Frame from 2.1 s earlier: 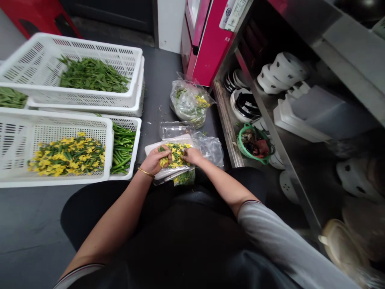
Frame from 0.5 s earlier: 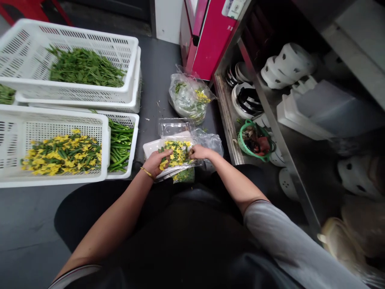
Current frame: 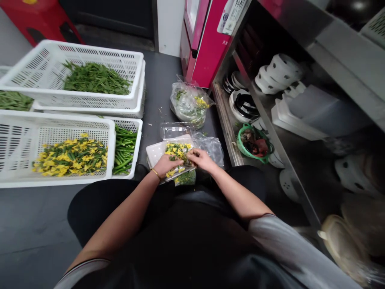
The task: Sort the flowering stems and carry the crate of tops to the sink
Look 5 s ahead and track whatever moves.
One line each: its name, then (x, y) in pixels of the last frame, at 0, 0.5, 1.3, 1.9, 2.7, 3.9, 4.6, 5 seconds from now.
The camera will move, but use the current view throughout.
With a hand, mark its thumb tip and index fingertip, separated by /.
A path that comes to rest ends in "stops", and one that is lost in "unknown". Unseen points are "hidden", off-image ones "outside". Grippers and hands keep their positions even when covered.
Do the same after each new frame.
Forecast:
bunch of yellow flowering stems: (172, 167) (174, 158) (170, 156) (133, 153) (157, 159) (164, 161) (153, 156) (159, 157)
left hand: (184, 162)/(178, 164) (180, 160)/(179, 161) (175, 157)/(174, 158) (134, 139)/(138, 145) (166, 149)/(164, 151) (178, 155)/(174, 159) (156, 144)/(157, 141) (169, 148)/(168, 148)
right hand: (183, 159)/(185, 160) (184, 158)/(183, 158) (177, 155)/(178, 158) (167, 162)/(175, 161) (176, 147)/(177, 154) (178, 151)/(180, 151) (182, 158)/(179, 157) (180, 158)/(177, 156)

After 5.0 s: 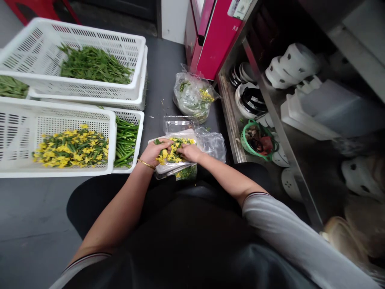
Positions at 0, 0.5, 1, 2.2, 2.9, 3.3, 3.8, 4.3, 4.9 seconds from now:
bunch of yellow flowering stems: (162, 153) (173, 151) (159, 153) (163, 156) (169, 158) (168, 157) (156, 153) (165, 157) (168, 155)
left hand: (173, 144)/(172, 143) (180, 150)/(180, 150) (164, 143)/(167, 145) (176, 145)/(173, 149) (184, 153)/(179, 153) (183, 152)/(180, 151) (162, 143)/(164, 141) (179, 148)/(175, 149) (175, 142)/(175, 142)
right hand: (182, 154)/(180, 152) (180, 145)/(185, 146) (178, 155)/(186, 154) (178, 160)/(181, 158) (185, 148)/(186, 148) (183, 146)/(185, 149) (182, 160)/(179, 159) (182, 150)/(181, 150) (182, 151)/(183, 151)

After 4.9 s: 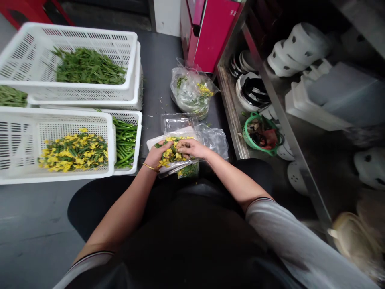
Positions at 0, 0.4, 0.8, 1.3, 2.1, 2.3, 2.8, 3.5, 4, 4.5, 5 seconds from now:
bunch of yellow flowering stems: (165, 156) (169, 160) (168, 158) (162, 154) (170, 157) (168, 156) (159, 154) (165, 161) (166, 166) (85, 144) hidden
left hand: (171, 142)/(172, 142) (183, 153)/(182, 149) (179, 150)/(177, 146) (172, 145)/(169, 145) (180, 150)/(177, 146) (178, 147)/(174, 145) (164, 142)/(166, 138) (180, 154)/(177, 151) (175, 154)/(174, 155) (95, 138)/(83, 133) (174, 146)/(172, 146)
right hand: (179, 151)/(180, 151) (183, 151)/(186, 150) (186, 145)/(186, 145) (193, 153)/(193, 152) (181, 149)/(182, 148) (181, 145)/(181, 145) (180, 159)/(178, 158) (177, 149)/(179, 150) (183, 166)/(181, 166) (184, 141)/(186, 140) (197, 148)/(195, 146)

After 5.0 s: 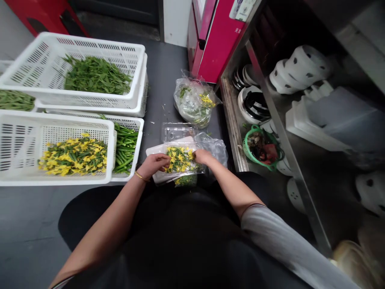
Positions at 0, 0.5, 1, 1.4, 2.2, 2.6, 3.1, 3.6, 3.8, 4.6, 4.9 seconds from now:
bunch of yellow flowering stems: hidden hidden (179, 160) (169, 159) (166, 163) (168, 162) (178, 165) (170, 161) (170, 162) (161, 161) (165, 162)
left hand: (173, 160)/(171, 159) (178, 158)/(177, 158) (185, 163)/(183, 167) (173, 155)/(174, 154) (172, 156)/(171, 159) (176, 155)/(174, 159) (184, 166)/(180, 168) (176, 157)/(179, 158) (178, 156)/(180, 157) (168, 152)/(168, 151) (175, 155)/(172, 155)
right hand: (196, 160)/(195, 157) (185, 157)/(187, 159) (184, 157)/(185, 159) (188, 160)/(189, 159) (192, 164)/(194, 163) (191, 156)/(191, 154) (180, 161)/(188, 164) (187, 151)/(188, 149) (186, 155)/(187, 151) (199, 154)/(195, 154) (187, 156)/(188, 155)

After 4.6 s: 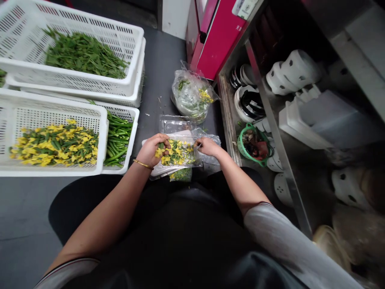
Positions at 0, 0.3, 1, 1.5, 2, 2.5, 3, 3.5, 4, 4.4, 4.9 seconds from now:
bunch of yellow flowering stems: (161, 150) (165, 152) (172, 152) (160, 148) (169, 154) (166, 158) (167, 153) (162, 152) (164, 152) (168, 153) (158, 149)
left hand: (169, 141)/(169, 140) (176, 145)/(172, 146) (180, 145)/(176, 147) (166, 137)/(164, 139) (181, 150)/(176, 149) (178, 151)/(174, 154) (179, 145)/(175, 150) (169, 139)/(168, 144) (175, 144)/(172, 145) (179, 144)/(173, 145) (166, 141)/(164, 138)
right hand: (197, 147)/(193, 147) (184, 149)/(184, 148) (180, 148)/(184, 153) (187, 152)/(188, 151) (183, 153)/(185, 154) (192, 158)/(192, 158) (187, 145)/(187, 144) (192, 139)/(191, 140) (189, 152)/(189, 150) (178, 148)/(180, 151) (179, 159)/(177, 157)

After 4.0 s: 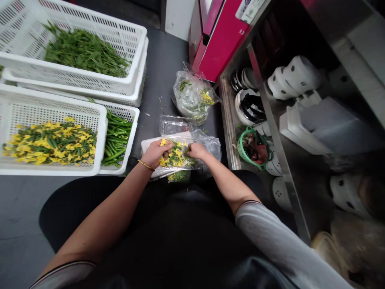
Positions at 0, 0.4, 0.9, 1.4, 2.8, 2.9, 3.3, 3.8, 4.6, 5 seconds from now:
bunch of yellow flowering stems: (164, 153) (168, 154) (158, 150) (164, 152) (169, 155) (169, 155) (170, 157) (173, 152) (162, 152) (161, 152)
left hand: (175, 145)/(172, 146) (179, 146)/(174, 147) (167, 142)/(165, 139) (175, 144)/(170, 145) (182, 150)/(175, 154) (180, 148)/(177, 152) (182, 153)/(174, 155) (183, 149)/(178, 149) (174, 147)/(168, 147) (171, 144)/(167, 146)
right hand: (188, 153)/(189, 152) (178, 149)/(181, 152) (179, 161)/(176, 158) (178, 159)/(175, 154) (178, 149)/(177, 145) (180, 146)/(180, 146) (175, 162)/(178, 165) (182, 152)/(181, 158) (177, 158)/(177, 159) (179, 152)/(180, 154)

